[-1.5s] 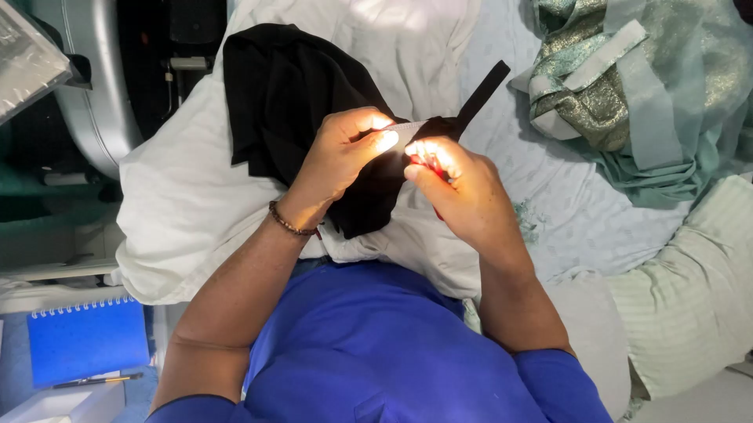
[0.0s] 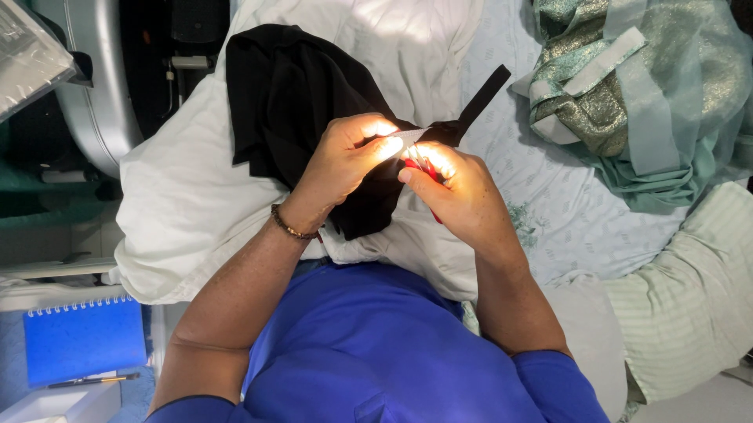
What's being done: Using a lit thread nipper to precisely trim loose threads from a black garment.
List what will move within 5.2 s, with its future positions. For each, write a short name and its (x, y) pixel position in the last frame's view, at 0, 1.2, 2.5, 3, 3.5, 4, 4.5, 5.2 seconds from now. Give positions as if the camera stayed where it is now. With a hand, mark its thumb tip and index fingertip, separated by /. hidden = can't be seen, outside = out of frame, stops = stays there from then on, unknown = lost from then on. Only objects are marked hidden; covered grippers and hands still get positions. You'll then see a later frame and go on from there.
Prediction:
red thread nipper: (425, 172) (419, 171) (420, 172) (421, 171) (422, 171) (424, 169) (425, 169) (449, 150)
right hand: (404, 173)/(425, 188) (402, 172)/(415, 184) (402, 168)/(416, 182) (401, 167)/(416, 180) (400, 168)/(415, 169) (403, 168)/(416, 166) (405, 167)/(418, 165) (423, 152)/(435, 133)

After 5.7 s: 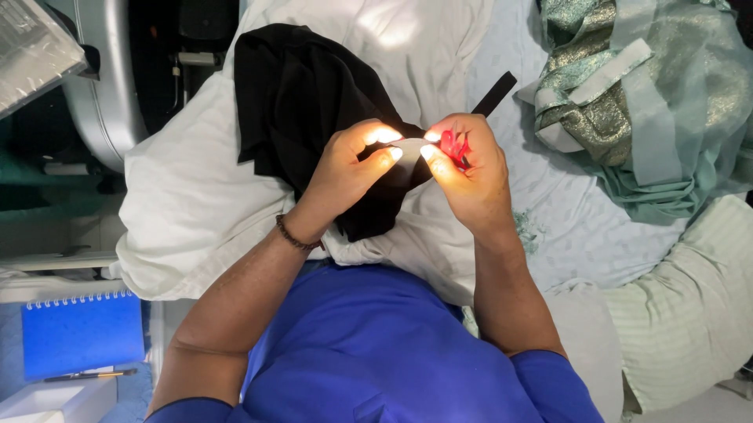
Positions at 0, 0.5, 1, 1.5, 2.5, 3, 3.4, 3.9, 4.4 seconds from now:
red thread nipper: (454, 148) (456, 141) (435, 174) (431, 170) (428, 171) (427, 171) stops
right hand: (426, 149)/(433, 135) (429, 144)/(435, 130) (413, 180)/(421, 166) (412, 176)/(417, 168) (410, 176)/(419, 175) (411, 175)/(417, 176) (409, 171)/(413, 169) (404, 166)/(413, 168) (402, 170)/(413, 169)

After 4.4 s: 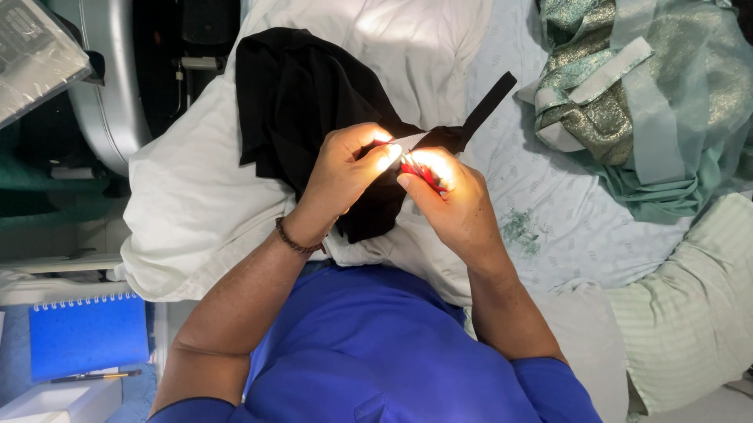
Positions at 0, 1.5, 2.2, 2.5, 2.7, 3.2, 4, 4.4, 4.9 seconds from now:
red thread nipper: (421, 174) (441, 171) (444, 160) (437, 172) (445, 165) (433, 163) (415, 161) (413, 163) (442, 145)
left hand: (391, 151)/(393, 158) (392, 145)/(396, 152) (392, 145)/(393, 154) (392, 145)/(392, 156) (390, 142)/(391, 153) (387, 139)/(393, 143) (387, 149)/(384, 150) (390, 149)/(397, 138) (396, 120)/(399, 113)
right hand: (401, 174)/(412, 173) (418, 168)/(431, 157) (420, 149)/(419, 147) (412, 149)/(411, 151) (415, 151)/(413, 160) (542, 200)/(545, 208) (399, 141)/(402, 159) (413, 122)/(400, 137) (426, 121)/(424, 115)

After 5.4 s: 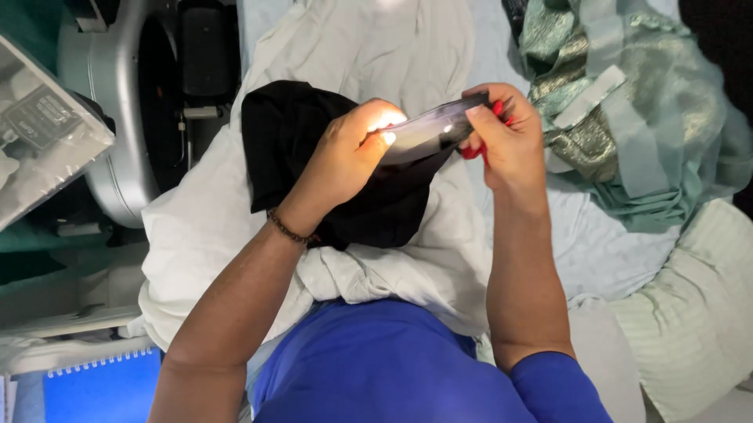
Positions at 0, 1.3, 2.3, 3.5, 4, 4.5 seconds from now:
black garment: (332, 160) (331, 143) stops
red thread nipper: (485, 127) (472, 113) (440, 142) (434, 154) (434, 161) (432, 163)
left hand: (391, 135)/(402, 120) (405, 133)/(407, 116) (391, 129)/(404, 125) (402, 151)/(402, 126) (395, 140)/(390, 137) (384, 128)/(385, 133)
right hand: (468, 107)/(470, 93) (444, 105)/(444, 109) (405, 137)/(409, 141) (408, 145)/(410, 145) (402, 150)/(409, 148) (399, 149)/(407, 152)

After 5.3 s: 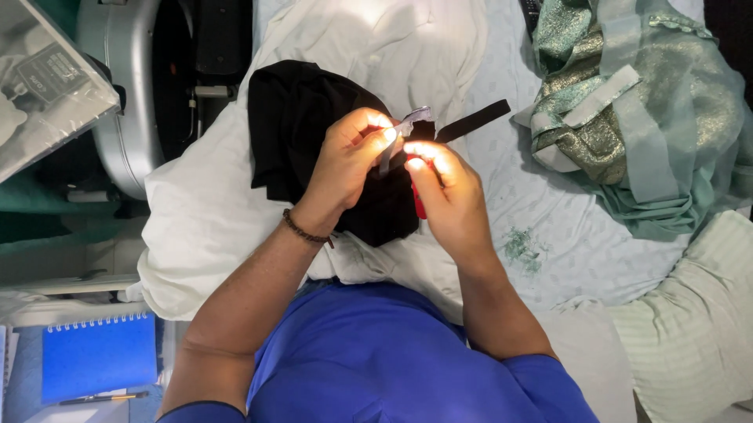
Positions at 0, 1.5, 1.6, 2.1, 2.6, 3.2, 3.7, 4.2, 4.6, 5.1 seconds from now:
red thread nipper: (419, 197) (420, 165) (420, 163) (431, 155) (422, 153) (432, 152) (428, 178) stops
left hand: (394, 132)/(396, 129) (398, 139)/(395, 139) (402, 139)/(399, 139) (401, 147)/(399, 144) (391, 141)/(386, 142) (386, 152)/(383, 148) (387, 157)/(384, 152) (387, 160)/(387, 157) stops
right hand: (412, 158)/(406, 145) (405, 164)/(417, 156) (405, 162)/(417, 156) (410, 149)/(420, 143) (401, 161)/(404, 150) (406, 157)/(411, 138) (407, 174)/(411, 160) (410, 178)/(415, 171) (410, 173)/(413, 167) (405, 174)/(408, 166)

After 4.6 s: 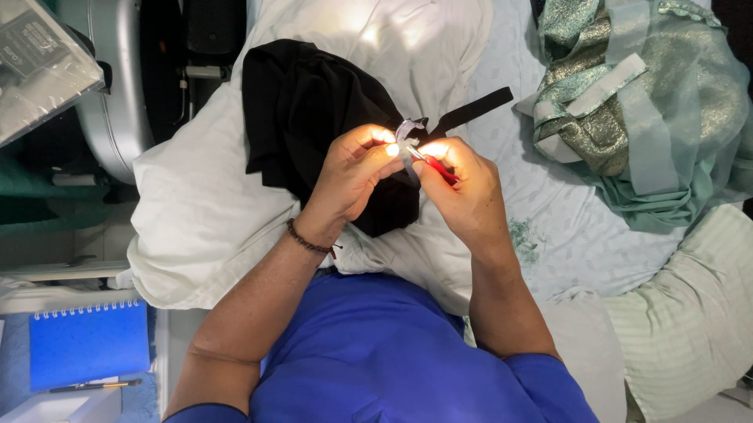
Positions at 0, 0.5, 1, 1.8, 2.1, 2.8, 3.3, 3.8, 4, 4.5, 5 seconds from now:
red thread nipper: (437, 167) (433, 165) (440, 157) (432, 138) (433, 133) (425, 162) (425, 160) (425, 160) (423, 159) (418, 167) (418, 165)
right hand: (419, 162)/(422, 156) (413, 162)/(417, 154) (425, 157)/(432, 149) (412, 143)/(425, 123) (416, 138)/(430, 116) (411, 161)/(423, 145) (408, 158)/(417, 158) (410, 161)/(423, 156) (408, 162)/(420, 152) (424, 149)/(417, 146) (423, 153)/(423, 143)

